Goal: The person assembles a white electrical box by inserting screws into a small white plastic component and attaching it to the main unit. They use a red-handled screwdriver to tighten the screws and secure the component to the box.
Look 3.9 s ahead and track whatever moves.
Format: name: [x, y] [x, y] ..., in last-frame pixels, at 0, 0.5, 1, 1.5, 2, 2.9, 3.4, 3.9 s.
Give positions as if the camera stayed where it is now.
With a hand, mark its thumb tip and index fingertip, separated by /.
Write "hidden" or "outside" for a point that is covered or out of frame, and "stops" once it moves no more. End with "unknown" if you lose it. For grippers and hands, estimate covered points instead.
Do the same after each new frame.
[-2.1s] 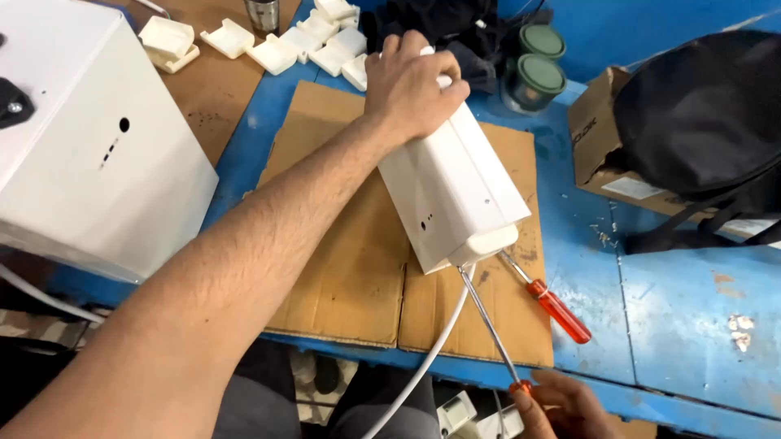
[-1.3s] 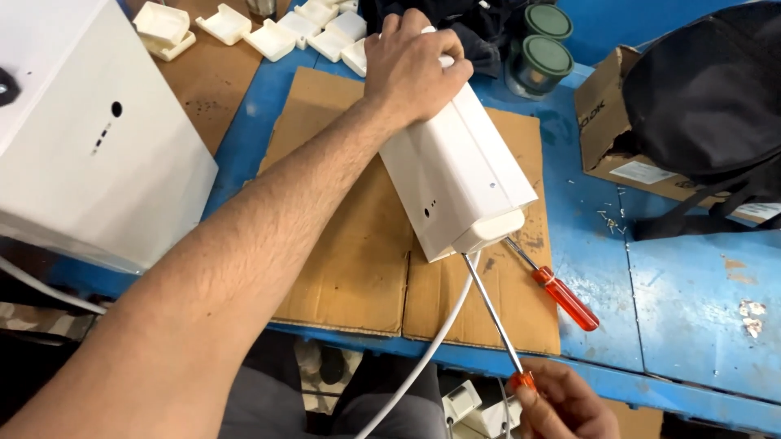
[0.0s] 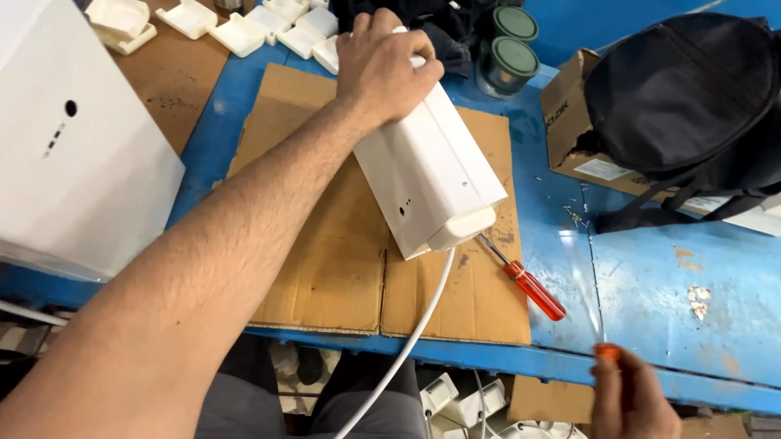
long red-handled screwdriver: [602, 335] [580, 312] [544, 275] [60, 1] [397, 98] [564, 313] hidden hidden
short red-handled screwdriver: [520, 276] [477, 253] [402, 213] outside outside stops
left hand: [429, 65]/[424, 64] [435, 58]/[429, 57] [440, 65]/[434, 62] [427, 53]/[421, 50] [384, 189]/[375, 183] [437, 66]/[433, 63] [448, 62]/[440, 58] [451, 74]/[444, 71]

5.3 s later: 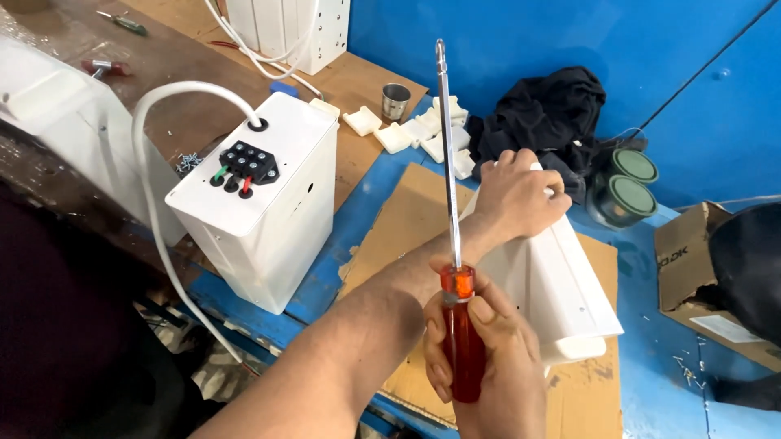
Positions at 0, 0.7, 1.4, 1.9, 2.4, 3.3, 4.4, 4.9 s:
long red-handled screwdriver: [455, 238] [445, 253] [461, 344] outside outside outside outside outside
left hand: [560, 198]/[556, 197] [558, 198]/[554, 198] [552, 204]/[546, 204] [554, 207]/[549, 204] [549, 203]/[545, 200] [550, 212]/[544, 206] [554, 224]/[547, 213] [553, 221]/[546, 210]
right hand: [479, 292]/[439, 265] [448, 322]/[419, 293] [478, 414]/[487, 367] outside outside outside outside outside

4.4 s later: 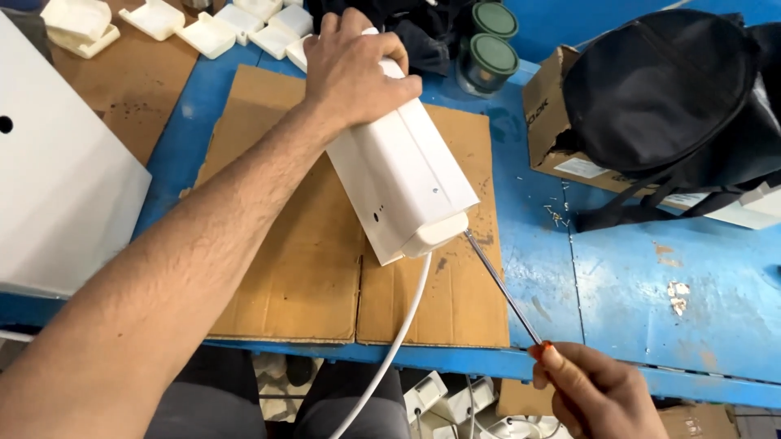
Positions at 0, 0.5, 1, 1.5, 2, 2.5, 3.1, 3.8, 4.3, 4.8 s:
left hand: [407, 87]/[398, 75] [405, 83]/[397, 72] [400, 86]/[390, 77] [393, 82]/[387, 74] stops
right hand: [555, 352]/[552, 355] [550, 364]/[563, 344] [529, 361]/[541, 351] [556, 347]/[526, 359] [543, 347]/[542, 348] [533, 359]/[550, 353] [524, 365]/[535, 349] [530, 363]/[539, 349] [547, 338]/[528, 351] [546, 342]/[528, 353]

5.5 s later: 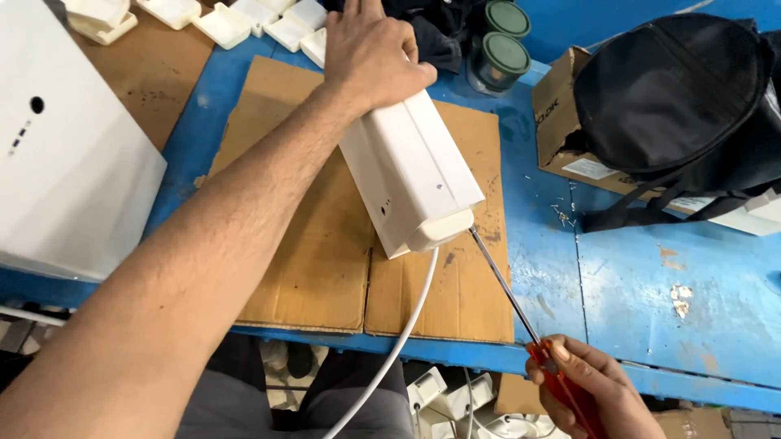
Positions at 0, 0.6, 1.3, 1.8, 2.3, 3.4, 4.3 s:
right hand: [563, 346]/[539, 358] [572, 351]/[560, 359] [566, 347]/[541, 354] [552, 358]/[561, 348] [540, 363]/[552, 349] [561, 350]/[555, 357] [554, 338]/[537, 354]

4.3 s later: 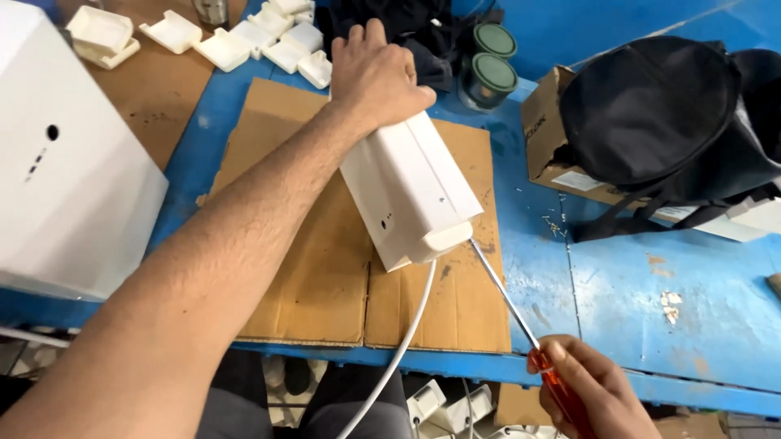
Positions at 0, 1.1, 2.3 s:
right hand: [552, 347]/[536, 363] [542, 362]/[558, 350] [552, 349]/[524, 358]

